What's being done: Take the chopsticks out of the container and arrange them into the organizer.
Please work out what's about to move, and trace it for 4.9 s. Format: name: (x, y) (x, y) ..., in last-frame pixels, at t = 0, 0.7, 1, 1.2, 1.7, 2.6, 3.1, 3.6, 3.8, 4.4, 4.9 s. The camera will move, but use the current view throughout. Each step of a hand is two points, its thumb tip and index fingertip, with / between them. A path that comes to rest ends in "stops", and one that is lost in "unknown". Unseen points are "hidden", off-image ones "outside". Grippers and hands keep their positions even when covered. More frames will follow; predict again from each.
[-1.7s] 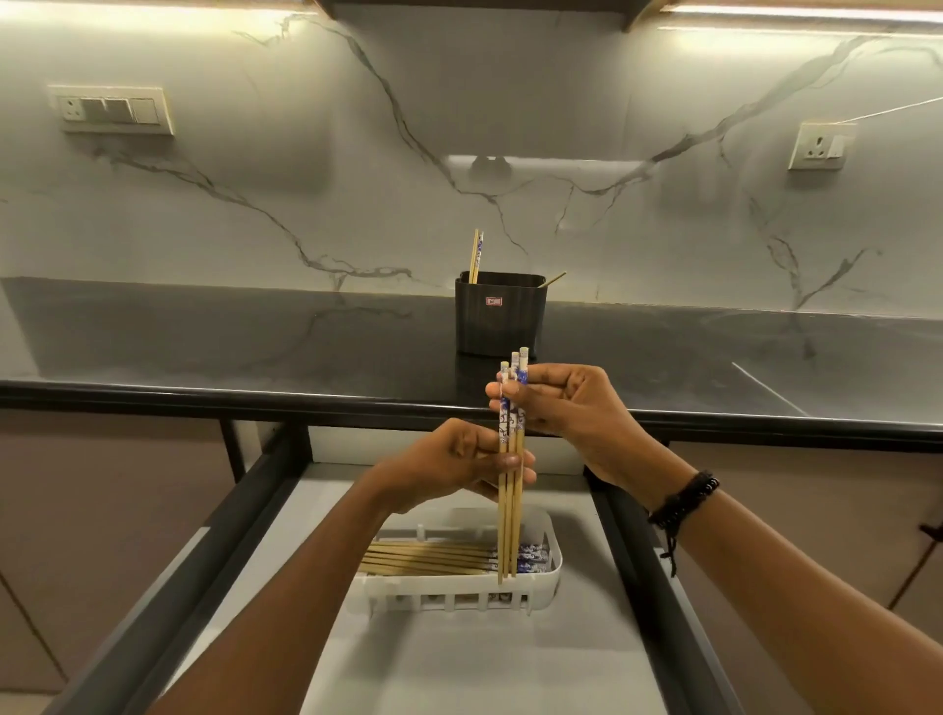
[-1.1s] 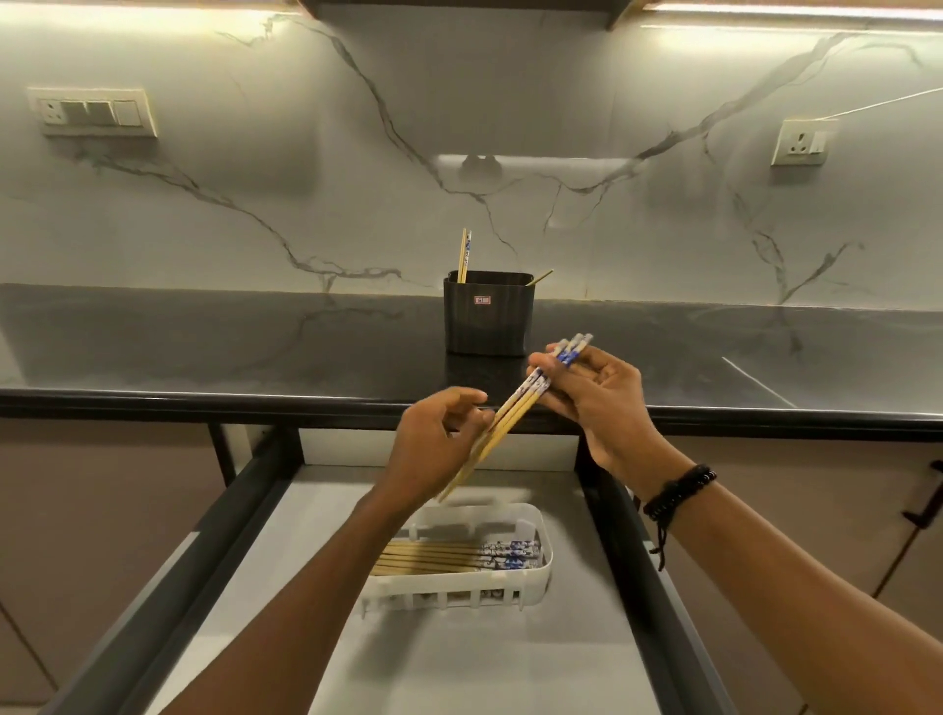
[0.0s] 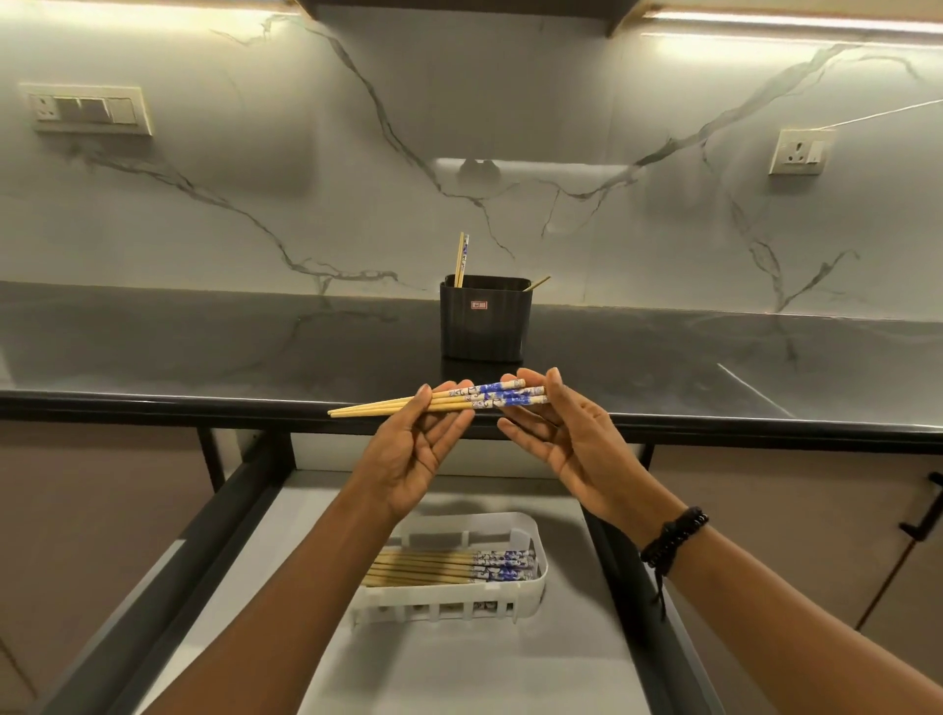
bunch of wooden chopsticks with blue-white ends: (442, 401) (417, 403) (422, 405) (433, 401) (435, 401) (451, 404) (465, 409) (457, 516) (444, 533) (434, 556) hidden
left hand: (431, 390)/(457, 388) (430, 390)/(457, 387) (438, 395)/(465, 393) (425, 391)/(444, 386) (423, 391)/(441, 387) (411, 391)/(426, 388) (374, 386)/(382, 381) (355, 437)/(359, 443) (362, 483)/(352, 485) (356, 511)/(332, 513) (423, 379)/(411, 389)
right hand: (553, 377)/(514, 378) (529, 397)/(513, 388) (514, 412)/(508, 397) (530, 406)/(519, 396) (546, 389)/(521, 379) (530, 416)/(521, 402) (544, 424)/(534, 413) (516, 500)/(510, 498) (501, 518)/(496, 517) (499, 538)/(482, 531) (500, 376)/(505, 368)

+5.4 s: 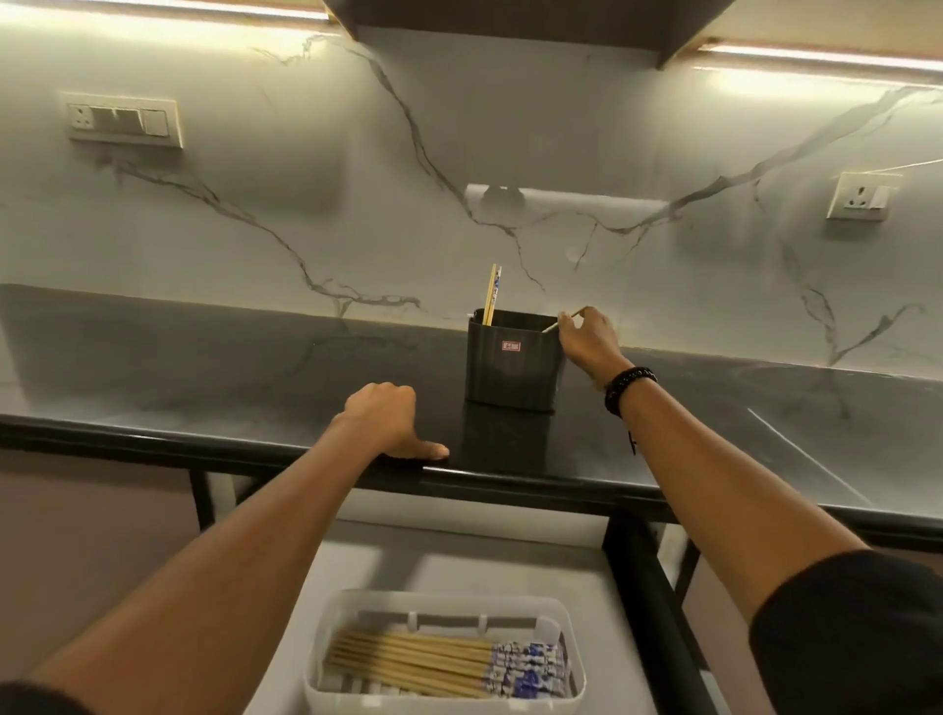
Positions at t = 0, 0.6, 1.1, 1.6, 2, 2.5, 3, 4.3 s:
bunch of wooden chopsticks with blue-white ends: (491, 302) (488, 304) (471, 303) (472, 299) (535, 276) (592, 323) (538, 448) (523, 577)
left hand: (446, 448)/(401, 428) (446, 450)/(416, 418) (448, 449)/(415, 421) (448, 448)/(413, 422) (447, 444)/(398, 445) (449, 439)/(428, 431) (446, 474)/(441, 466) (460, 460)/(465, 455)
right hand: (562, 312)/(574, 318) (475, 307)/(486, 306) (462, 313)/(467, 310) (461, 304)/(467, 302) (533, 268)/(537, 270) (606, 308)/(615, 313) (549, 421)/(545, 419) (499, 522)/(483, 517)

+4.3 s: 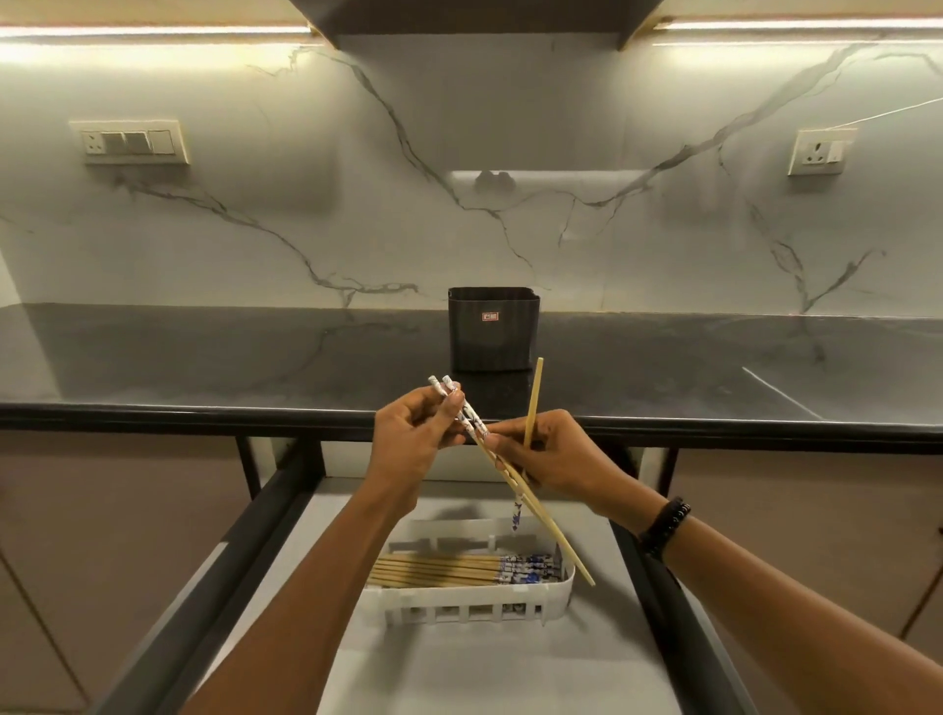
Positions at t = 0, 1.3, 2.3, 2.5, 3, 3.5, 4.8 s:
bunch of wooden chopsticks with blue-white ends: (510, 470) (494, 425) (508, 447) (515, 440) (533, 413) (456, 407) (435, 414)
left hand: (457, 396)/(462, 394) (441, 386)/(449, 373) (478, 389)/(484, 372) (491, 391)/(486, 372) (505, 420)/(525, 431) (415, 398)/(440, 394) (412, 396)/(438, 394)
right hand: (492, 440)/(480, 440) (538, 423)/(531, 422) (489, 437)/(484, 419) (504, 432)/(503, 417) (554, 401)/(541, 392) (594, 380)/(549, 385) (543, 401)/(525, 390)

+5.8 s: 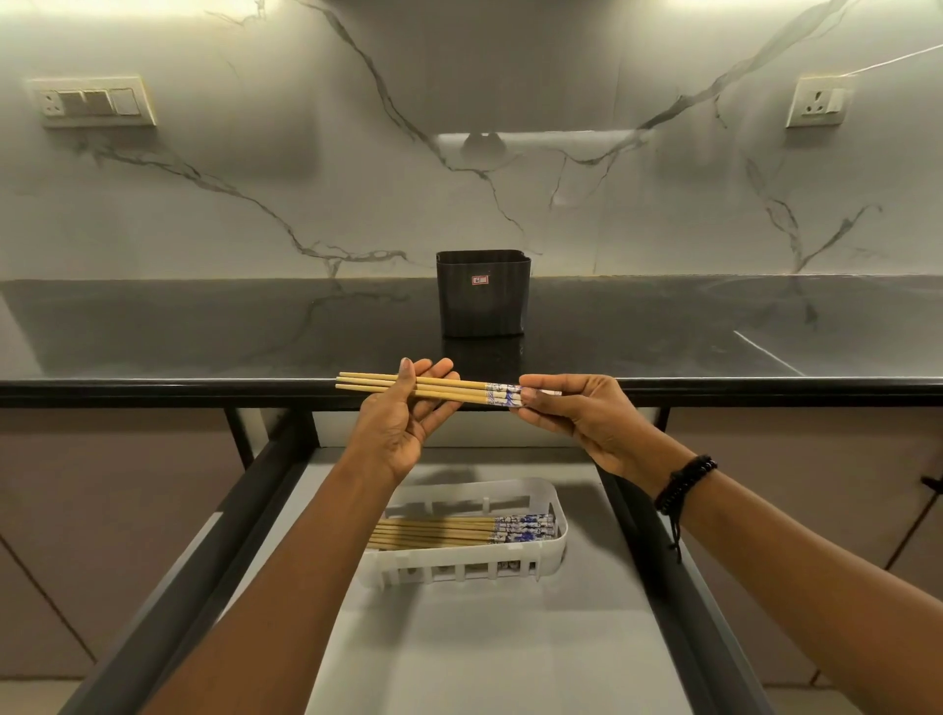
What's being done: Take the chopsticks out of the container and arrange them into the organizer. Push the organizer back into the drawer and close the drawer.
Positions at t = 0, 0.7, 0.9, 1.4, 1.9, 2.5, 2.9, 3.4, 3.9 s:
bunch of wooden chopsticks with blue-white ends: (446, 389) (449, 396) (471, 412) (457, 497) (454, 514) hidden hidden hidden hidden
white plastic organizer basket: (460, 535) (460, 535) (460, 535) (460, 535) (456, 539) (463, 556) stops
kitchen drawer with black handle: (457, 601) (457, 601) (457, 601) (457, 601) (457, 601) (457, 601) (457, 601) (432, 641) (443, 508)
left hand: (412, 363)/(434, 364) (413, 372)/(428, 374) (372, 387)/(375, 392) (391, 471)/(361, 475) (377, 495)/(363, 498) (423, 487)/(399, 464) outside/(496, 620) outside/(500, 612) (473, 503)/(457, 380)
right hand: (530, 398)/(519, 385) (531, 407)/(519, 394) (546, 417)/(536, 408) (517, 491)/(510, 488) (513, 506)/(503, 497) (491, 512)/(491, 500) (493, 705)/(473, 672) outside (494, 505)/(483, 423)

